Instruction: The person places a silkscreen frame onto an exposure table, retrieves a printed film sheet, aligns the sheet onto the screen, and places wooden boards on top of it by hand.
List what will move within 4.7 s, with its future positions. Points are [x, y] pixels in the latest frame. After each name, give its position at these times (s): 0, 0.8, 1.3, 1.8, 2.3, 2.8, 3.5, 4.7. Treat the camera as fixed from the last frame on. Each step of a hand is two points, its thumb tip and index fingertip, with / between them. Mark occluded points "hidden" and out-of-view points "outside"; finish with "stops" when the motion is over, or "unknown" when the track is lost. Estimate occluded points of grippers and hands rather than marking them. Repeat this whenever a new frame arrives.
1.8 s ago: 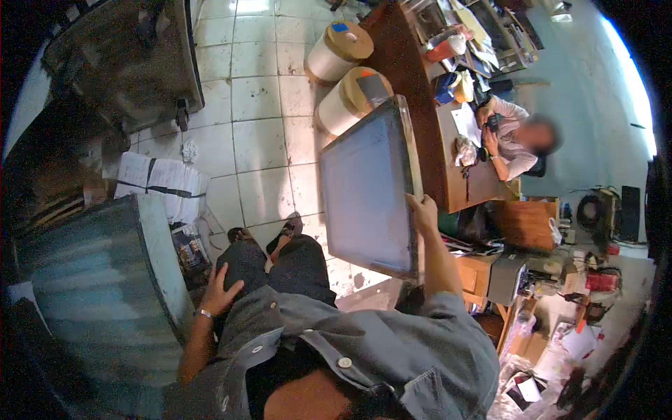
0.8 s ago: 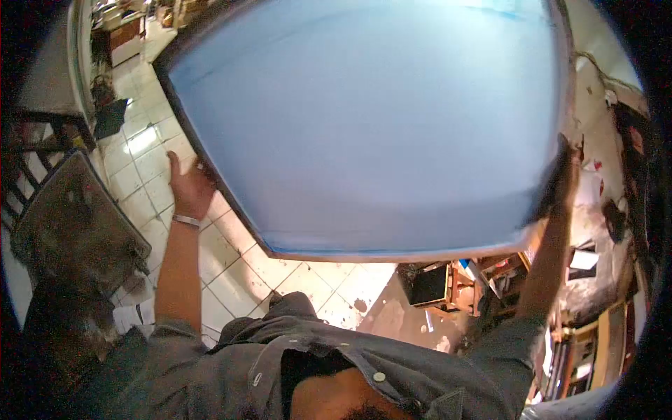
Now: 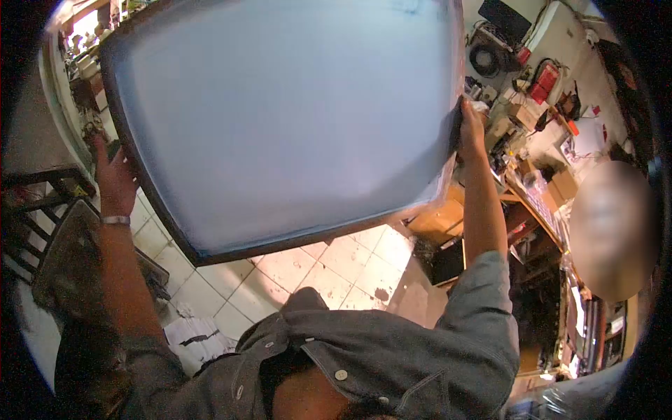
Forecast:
wooden silkscreen frame with blue mesh: [286, 118] [266, 131] [264, 141] [258, 144] [244, 151] [235, 160] [225, 162] [239, 155]
left hand: [94, 141]/[134, 133] [84, 162]/[119, 153] [87, 157]/[126, 151] [84, 172]/[121, 164] [80, 186]/[114, 179] [84, 210]/[118, 197] [80, 225]/[104, 206] [104, 212]/[117, 198]
right hand: [465, 99]/[452, 99] [445, 99]/[431, 97] [440, 108]/[430, 116] [433, 106]/[423, 111] [421, 96]/[410, 103] [418, 77]/[409, 86] [399, 80]/[391, 90] [409, 81]/[397, 89]

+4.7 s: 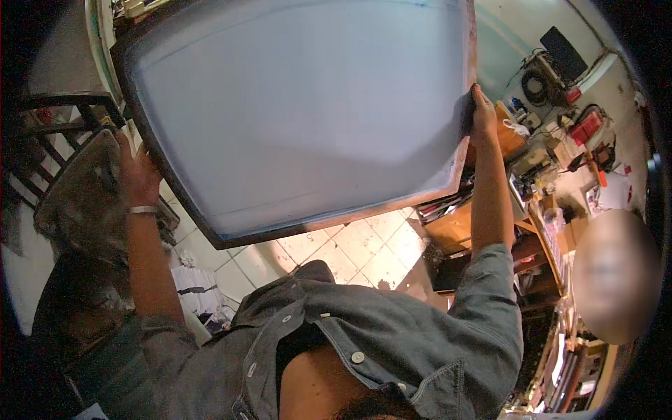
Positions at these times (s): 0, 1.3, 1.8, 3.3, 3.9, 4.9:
wooden silkscreen frame with blue mesh: [302, 109] [301, 138] [232, 183] [227, 234] [241, 205] [210, 251]
left hand: [136, 138]/[153, 127] [147, 174]/[188, 170] [147, 193]/[151, 185] [264, 249]/[244, 237] [249, 239]/[228, 236] [194, 273]/[183, 282]
right hand: [475, 86]/[462, 90] [501, 58]/[486, 37] [245, 98]/[242, 86] [230, 223]/[236, 193] [283, 226]/[283, 231] [262, 248]/[265, 248]

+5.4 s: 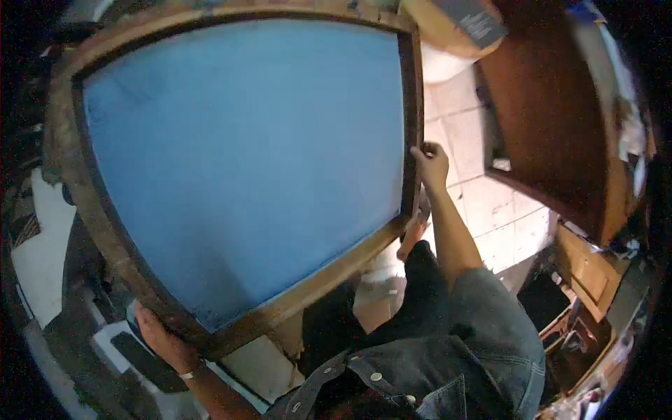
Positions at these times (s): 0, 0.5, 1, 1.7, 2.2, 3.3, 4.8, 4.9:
wooden silkscreen frame with blue mesh: [250, 160] [167, 244] hidden hidden hidden hidden [101, 273] [109, 286]
left hand: [145, 311]/[138, 298] [110, 371]/[100, 352] unknown
right hand: [414, 149]/[423, 146] [436, 178]/[450, 168] unknown

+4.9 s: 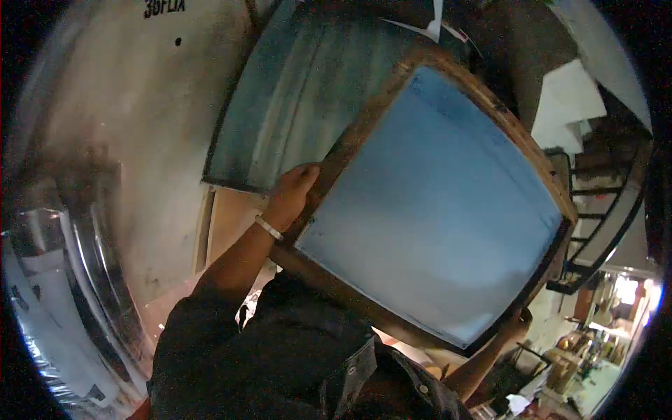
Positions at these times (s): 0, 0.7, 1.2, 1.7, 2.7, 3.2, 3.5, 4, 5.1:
wooden silkscreen frame with blue mesh: [428, 208] [396, 132] [375, 113] [376, 104] [373, 108] [374, 104] [370, 105] [367, 116] [363, 119]
left hand: [317, 170]/[318, 169] [255, 109]/[258, 117] [239, 104]/[241, 111] [253, 88]/[249, 97] [252, 105]/[240, 104] [263, 99]/[246, 97] [256, 102]/[247, 103] [250, 108]/[242, 105] [252, 107]/[239, 101]
right hand: [520, 306]/[525, 309] [503, 178]/[510, 179] [479, 151]/[487, 154] [473, 144]/[480, 146] [470, 146]/[477, 149] [475, 152]/[488, 150] [468, 160]/[478, 161] [470, 169]/[478, 168] [467, 155]/[477, 159]

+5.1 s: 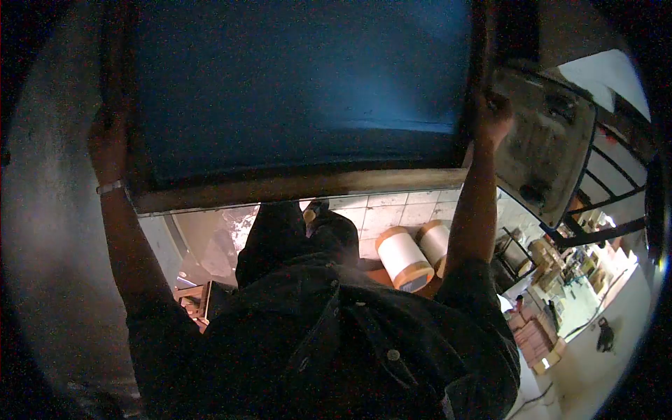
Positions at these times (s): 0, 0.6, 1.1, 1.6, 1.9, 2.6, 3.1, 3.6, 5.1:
wooden silkscreen frame with blue mesh: [299, 58] [302, 56] [285, 62] [302, 21] [317, 24] [323, 30] [292, 21] [296, 20] [290, 37]
left hand: [131, 108]/[116, 103] [126, 98]/[113, 99] [125, 99]/[116, 97] [130, 85]/[116, 85] [133, 91]/[124, 90] [128, 95]/[119, 86] [125, 97]/[114, 95] stops

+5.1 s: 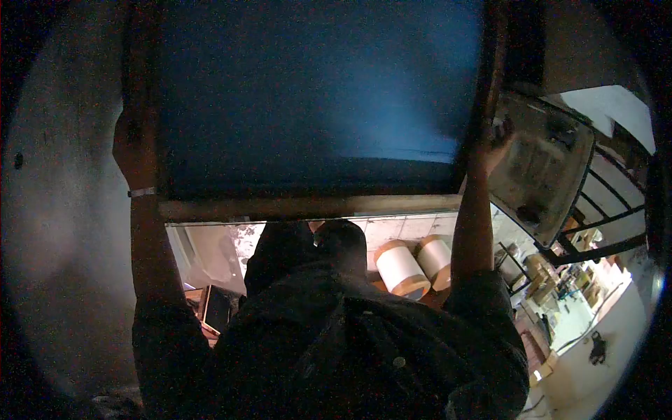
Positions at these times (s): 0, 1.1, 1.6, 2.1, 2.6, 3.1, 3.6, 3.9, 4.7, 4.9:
wooden silkscreen frame with blue mesh: [317, 73] [332, 57] [331, 59] [313, 64] [268, 88] [302, 91] [318, 84] [309, 87] [277, 93] [274, 98]
left hand: [149, 114]/[133, 107] [150, 110]/[139, 99] [150, 134]/[135, 123] [118, 168]/[110, 154] [115, 161]/[105, 149] [116, 161]/[109, 146] [116, 151]/[109, 138] [118, 140]/[105, 127] [132, 150]/[106, 140] [137, 145]/[109, 137]
right hand: [490, 123]/[500, 118] [485, 16]/[500, 11] [491, 29]/[504, 20] [498, 36]/[511, 27] [496, 17]/[506, 3] [496, 20]/[503, 8] [506, 23]/[515, 13] [502, 23]/[516, 17] [517, 43]/[533, 35] [505, 92]/[522, 77]

